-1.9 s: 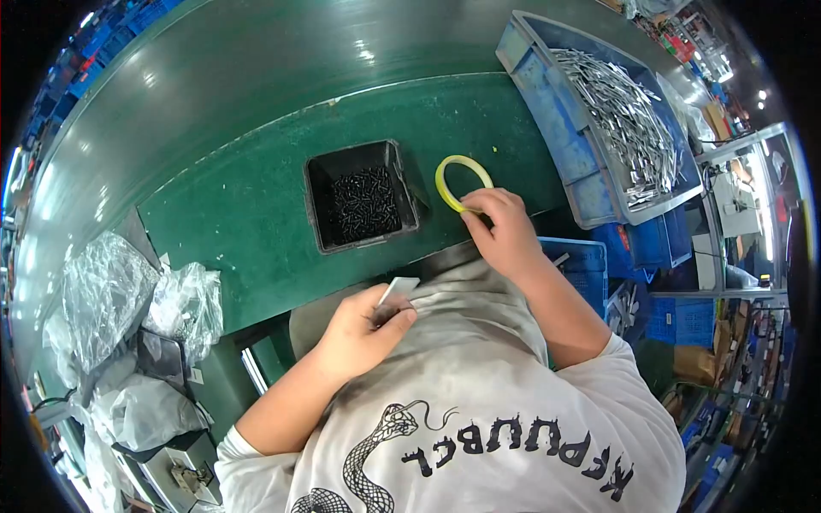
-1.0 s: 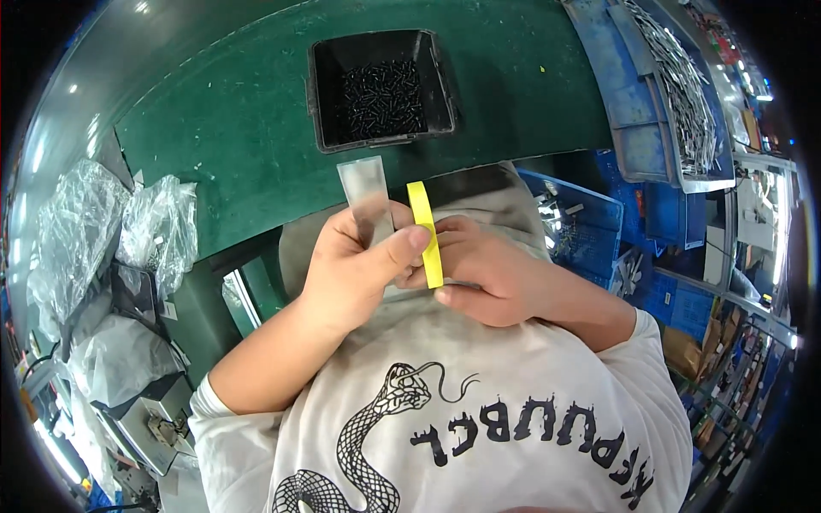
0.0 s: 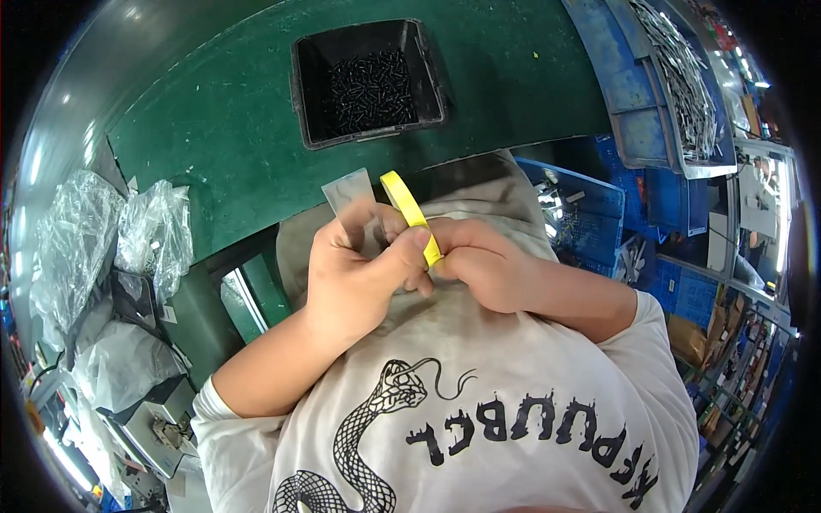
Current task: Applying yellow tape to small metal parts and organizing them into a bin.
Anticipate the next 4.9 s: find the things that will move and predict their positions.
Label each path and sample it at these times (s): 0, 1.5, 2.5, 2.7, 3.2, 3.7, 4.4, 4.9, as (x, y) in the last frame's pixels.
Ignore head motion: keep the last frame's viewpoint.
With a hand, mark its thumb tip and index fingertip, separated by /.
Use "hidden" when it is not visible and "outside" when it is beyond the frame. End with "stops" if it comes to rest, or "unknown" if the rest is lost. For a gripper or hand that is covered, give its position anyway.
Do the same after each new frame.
yellow tape roll: (412, 218) (394, 210) (400, 213) (443, 201) (453, 195) (448, 192) (456, 209) (463, 208)
flat metal strip: (358, 218) (380, 265) (328, 209) (338, 217) (390, 269) (409, 282) (358, 209) (410, 214)
left hand: (422, 236)/(410, 238) (428, 253)/(406, 252) (395, 219)/(386, 214) (391, 218)/(379, 200) (397, 235)/(407, 218) (405, 252)/(409, 245) (388, 217)/(390, 210) (406, 215)/(414, 225)
right hand: (445, 272)/(415, 285) (438, 255)/(405, 259) (438, 260)/(413, 250) (449, 263)/(430, 246) (446, 253)/(433, 224) (444, 254)/(433, 226) (454, 233)/(442, 222) (452, 220)/(457, 219)

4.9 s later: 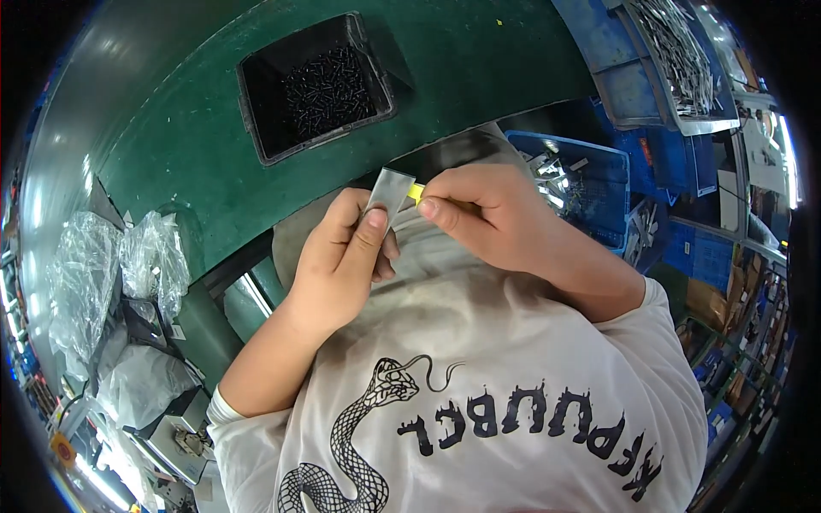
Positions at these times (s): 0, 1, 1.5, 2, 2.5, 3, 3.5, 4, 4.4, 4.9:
yellow tape roll: (434, 196) (442, 184) (452, 192) (448, 197) (469, 180) (487, 182) (481, 182) (474, 183) (485, 177) (485, 175)
flat metal strip: (382, 209) (387, 214) (382, 217) (371, 216) (379, 221) (378, 220) (379, 227) (378, 215) (367, 214) (367, 233)
left hand: (377, 211)/(389, 219) (392, 225)/(389, 218) (398, 238)/(384, 207) (370, 228)/(367, 172) (379, 223)/(381, 163) (379, 224)/(379, 163) (384, 230)/(380, 165) (385, 228)/(373, 175) (364, 218)/(382, 195) (359, 229)/(385, 203)
right hand: (422, 210)/(430, 208) (418, 197)/(427, 197) (423, 217)/(414, 158) (448, 228)/(422, 185) (467, 224)/(426, 200) (468, 221)/(433, 195) (463, 219)/(429, 189) (456, 223)/(419, 193) (464, 216)/(424, 187) (460, 214)/(416, 186)

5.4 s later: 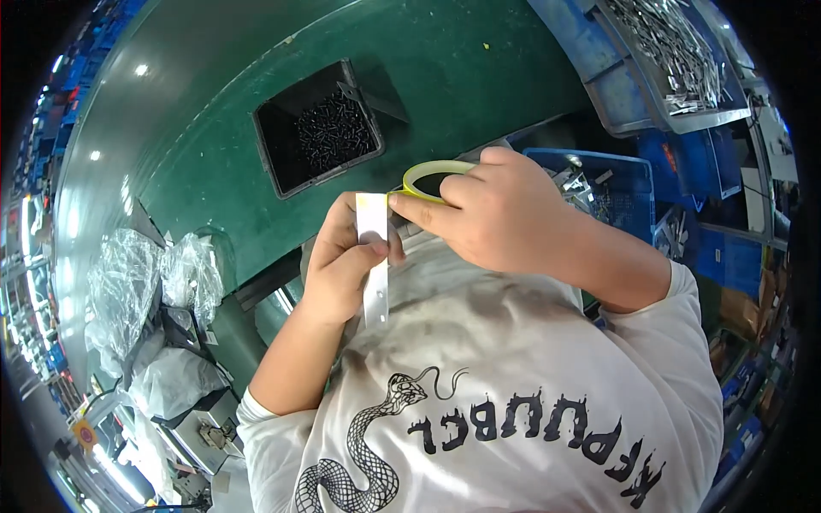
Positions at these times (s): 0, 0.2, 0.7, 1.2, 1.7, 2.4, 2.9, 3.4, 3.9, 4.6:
yellow tape roll: (443, 183) (438, 175) (369, 103) (371, 94) (372, 91) (438, 80) (447, 90) (451, 97) stops
flat metal strip: (375, 258) (370, 253) (349, 202) (351, 181) (350, 176) (309, 206) (312, 263) (458, 268) (558, 191) hidden
left hand: (379, 247)/(382, 209) (368, 214)/(376, 200) (332, 111)/(342, 136) (333, 104)/(343, 129) (337, 97)/(350, 118) (277, 115)/(302, 128) (254, 206)/(300, 219) (464, 251)/(472, 243) (457, 240)/(443, 155) (382, 255)/(374, 241)
right hand: (444, 220)/(404, 204) (443, 210)/(399, 197) (397, 104)/(374, 107) (389, 86)/(372, 95) (385, 85)/(368, 90) (435, 116)/(406, 109) (458, 150)/(427, 124) (448, 290)/(438, 251) (558, 219)/(562, 212) (678, 53)/(679, 51)

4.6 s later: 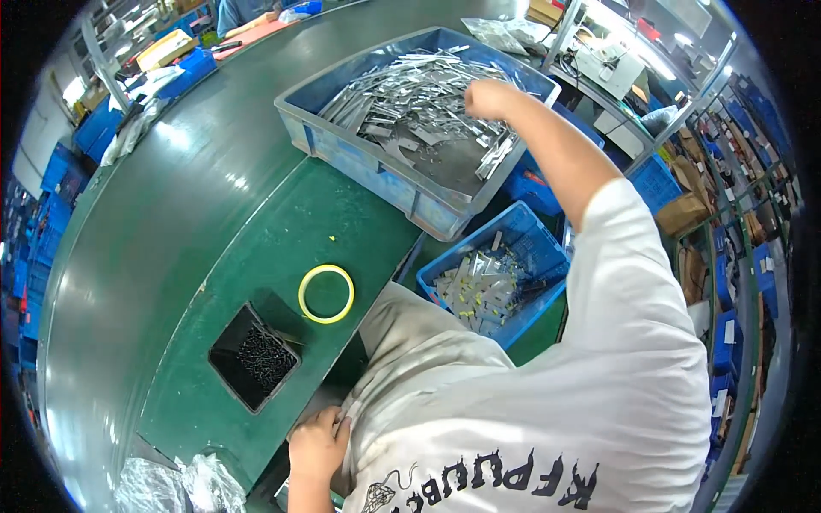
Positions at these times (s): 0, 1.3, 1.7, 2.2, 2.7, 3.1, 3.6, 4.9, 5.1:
yellow tape roll: (326, 294) (326, 294) (326, 294) (326, 294) (343, 308) (343, 380) (337, 389) (333, 398) (338, 393)
flat metal strip: hidden (438, 113) (401, 174) (345, 429) (323, 419) (334, 419) (334, 422) (330, 444) (325, 442)
left hand: (347, 422)/(336, 414) (365, 423)/(351, 414) (355, 419)/(349, 412) (363, 428)/(357, 422) (313, 411)/(328, 406) (322, 412)/(338, 403) (324, 416)/(336, 404) (320, 430)/(334, 436) (324, 419)/(317, 411)
right hand: (473, 112)/(474, 108) (472, 123)/(475, 116) (456, 163)/(452, 154) (351, 413)/(342, 401) (364, 323)/(361, 317) (370, 386)/(368, 376) (365, 397)/(361, 386) (362, 414)/(350, 403) (363, 410)/(335, 398)

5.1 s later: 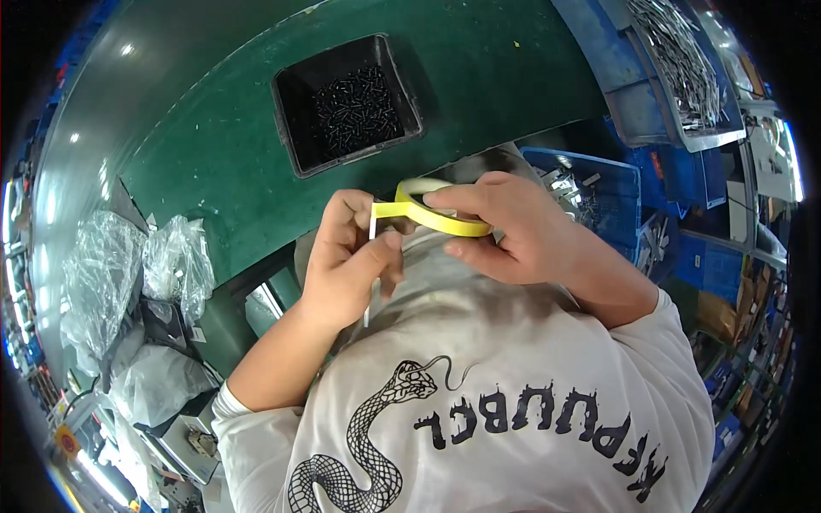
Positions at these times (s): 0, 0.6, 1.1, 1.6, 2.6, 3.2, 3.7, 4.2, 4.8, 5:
yellow tape roll: (444, 206) (438, 205) (436, 203) (444, 205) (447, 200) (457, 99) (454, 82) (449, 81) (453, 74) (463, 87)
flat metal strip: (371, 262) (372, 253) (371, 232) (372, 233) (380, 259) (361, 193) (372, 166) (368, 163) (333, 164) (304, 235)
left hand: (390, 230)/(385, 214) (381, 221)/(393, 217) (389, 228)/(372, 210) (371, 218)/(381, 211) (374, 218)/(388, 213) (374, 87)/(380, 113) (363, 72)/(367, 93) (365, 70)/(367, 90) (294, 67)/(318, 90) (264, 126)/(295, 159)
right hand: (452, 246)/(430, 211) (451, 242)/(422, 219) (449, 246)/(420, 224) (452, 244)/(425, 214) (448, 239)/(420, 214) (439, 101)/(419, 97) (415, 73)/(398, 74) (412, 73)/(396, 74) (455, 105)/(431, 89) (461, 136)/(435, 114)

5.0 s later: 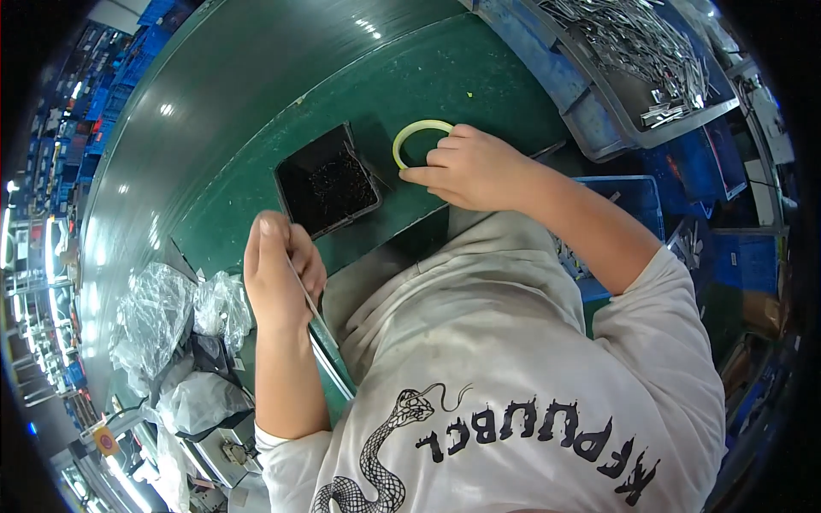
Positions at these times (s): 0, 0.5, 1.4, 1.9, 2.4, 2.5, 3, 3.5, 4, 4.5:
yellow tape roll: (425, 149) (434, 153) (434, 153) (434, 153) (434, 153) (434, 153) (434, 153) (434, 153) (440, 158) (416, 243)
flat metal strip: (301, 285) (407, 286) hidden hidden hidden hidden hidden hidden hidden hidden
flat metal strip: hidden hidden hidden hidden hidden hidden (621, 28) (515, 154) (380, 309) (350, 310)
left hand: (266, 212)/(291, 232) (390, 258)/(412, 254) (403, 289)/(405, 273) (396, 290)/(397, 276) (399, 290)/(397, 277) (401, 290)/(398, 279) (408, 297)/(404, 284) (406, 305)/(406, 270) (392, 287)/(387, 281) (390, 298)/(373, 295)
right hand: (435, 190)/(408, 177) (438, 317)/(423, 290) (643, 97)/(643, 85) (607, 140)/(611, 132) (609, 128)/(619, 124) (617, 117)/(619, 109) (658, 66)/(659, 55) (423, 294)/(408, 285) (446, 191)/(448, 184) (431, 286)/(422, 281)

